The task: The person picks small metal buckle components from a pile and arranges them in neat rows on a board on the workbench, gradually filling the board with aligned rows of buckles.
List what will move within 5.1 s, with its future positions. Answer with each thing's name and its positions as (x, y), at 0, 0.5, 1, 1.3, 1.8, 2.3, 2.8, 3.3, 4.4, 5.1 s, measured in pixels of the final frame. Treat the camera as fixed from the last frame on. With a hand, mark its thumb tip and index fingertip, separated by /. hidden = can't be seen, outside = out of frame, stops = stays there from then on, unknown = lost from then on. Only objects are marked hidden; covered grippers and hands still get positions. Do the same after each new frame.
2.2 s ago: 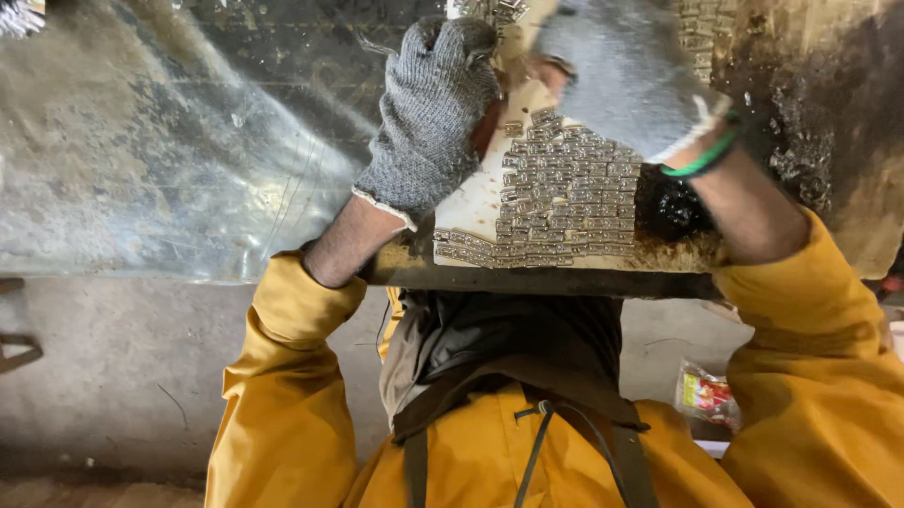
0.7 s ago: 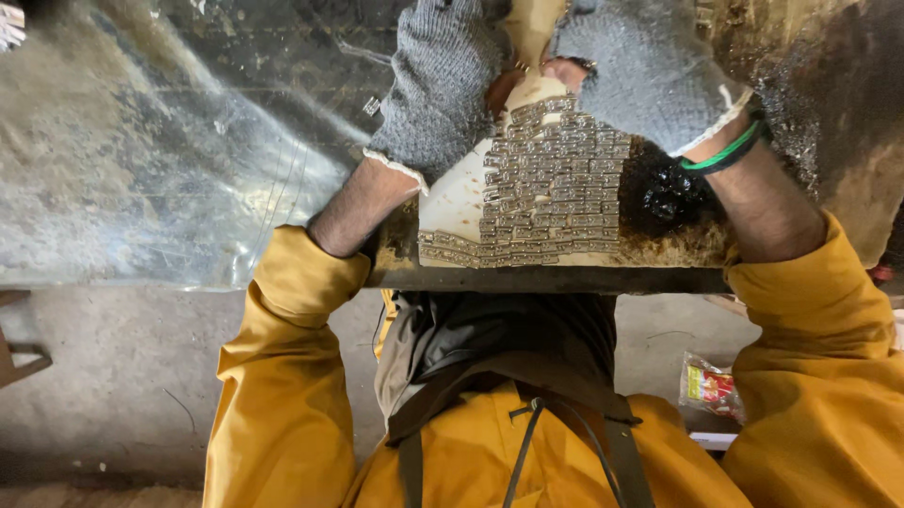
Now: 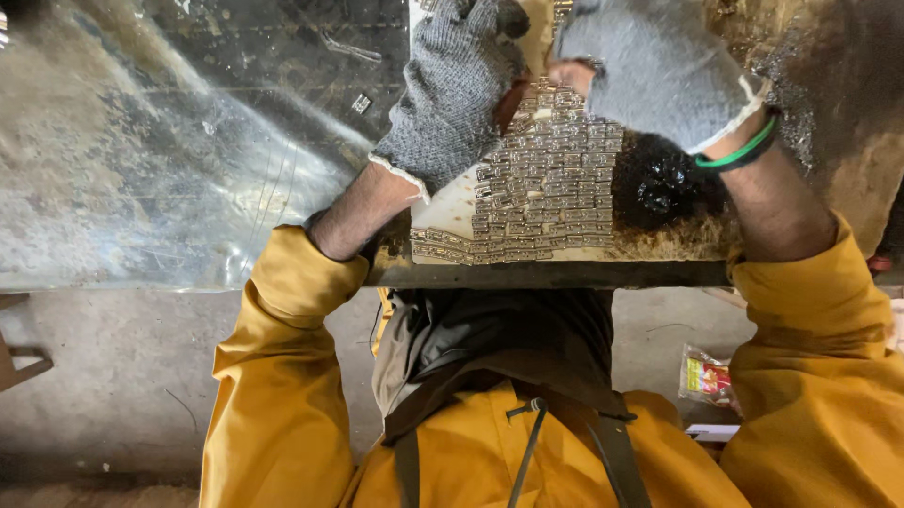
small metal buckle: hidden hidden hidden hidden (516, 56) (513, 70) (510, 88) (519, 94) hidden hidden
left hand: (516, 73)/(504, 57) (508, 34)/(498, 14) (487, 57)/(478, 21) (483, 66)/(469, 56) (481, 74)/(465, 45) (484, 66)/(469, 28) (483, 88)/(475, 58) (492, 94)/(480, 77) (431, 139)/(418, 131) (437, 169)/(420, 158)
right hand: (553, 62)/(567, 61) (535, 17)/(545, 14) (528, 41)/(538, 36) (528, 44)/(538, 44) (520, 61)/(535, 55) (510, 83)/(534, 74) (515, 79)/(532, 71) (525, 87)/(533, 83) (472, 102)/(495, 99) (488, 159)/(504, 145)

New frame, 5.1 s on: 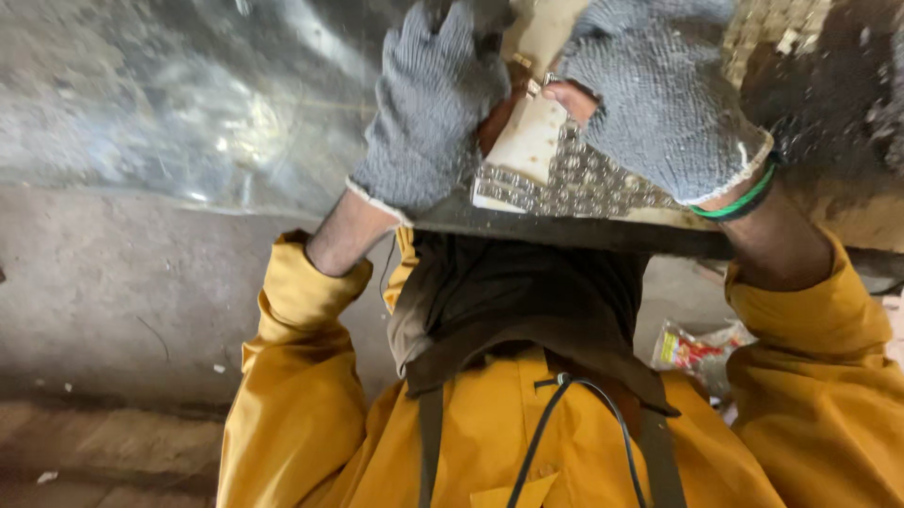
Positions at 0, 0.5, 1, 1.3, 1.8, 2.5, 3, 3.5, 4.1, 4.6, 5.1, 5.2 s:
small metal buckle: (427, 5) (427, 5) (427, 5) (427, 5) (427, 5) (427, 5) (427, 5) (427, 5) (427, 5) (495, 120) (510, 131) (516, 140)
left hand: (497, 102)/(480, 86) (516, 192)/(488, 190) (508, 222)/(521, 191) (513, 220)/(533, 167) (504, 116)/(496, 107) (516, 155)/(495, 131) (503, 73)/(503, 50) (500, 85)/(496, 64) (417, 91)/(407, 77) (473, 129)/(465, 107) (487, 149)/(484, 129) (483, 145)/(483, 125)
right hand: (563, 97)/(583, 84) (558, 218)/(579, 199) (556, 233)/(575, 229) (560, 237)/(576, 223) (571, 145)/(578, 144) (550, 100)/(561, 91) (522, 121)/(531, 110) (536, 141)/(546, 129) (507, 114)/(514, 105) (523, 127)/(538, 126) (519, 135)/(537, 131) (517, 145)/(534, 141)

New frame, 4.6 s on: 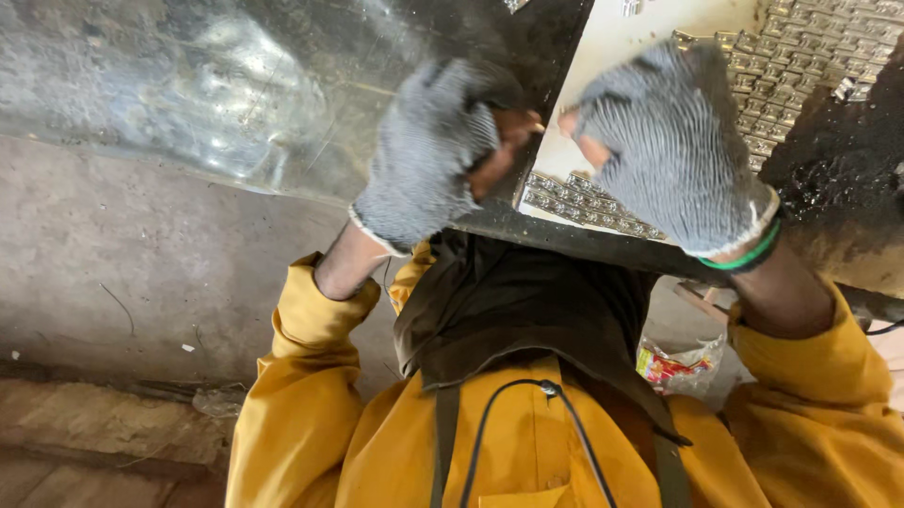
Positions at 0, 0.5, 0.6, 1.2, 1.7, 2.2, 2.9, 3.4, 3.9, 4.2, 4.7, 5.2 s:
small metal buckle: (538, 127) (553, 140) (558, 149) (554, 162) (540, 164) (530, 171) (534, 171) hidden hidden hidden hidden hidden
small metal buckle: (516, 4) (516, 4) (516, 4) (516, 4) (516, 4) (516, 4) (516, 4) (514, 17) (570, 142) (569, 136) (579, 167) hidden
left hand: (521, 134)/(517, 110) (529, 156)/(529, 135) (526, 151)/(529, 130) (496, 143)/(498, 120) (528, 165)/(538, 149) (519, 177)/(523, 153) (490, 126)/(475, 106) (491, 29)/(491, 13) (552, 148)/(537, 131) (554, 141)/(538, 107) (560, 173)/(548, 149) (570, 52)/(570, 32)
right hand: (568, 138)/(583, 138) (564, 145)/(581, 144) (561, 155)/(576, 153) (585, 133)/(594, 135) (571, 177)/(580, 171) (583, 157)/(599, 147) (639, 45)/(648, 51) (598, 105)/(617, 99) (596, 135)/(605, 134) (603, 145)/(605, 148) (592, 182)/(610, 177) (643, 76)/(649, 59)

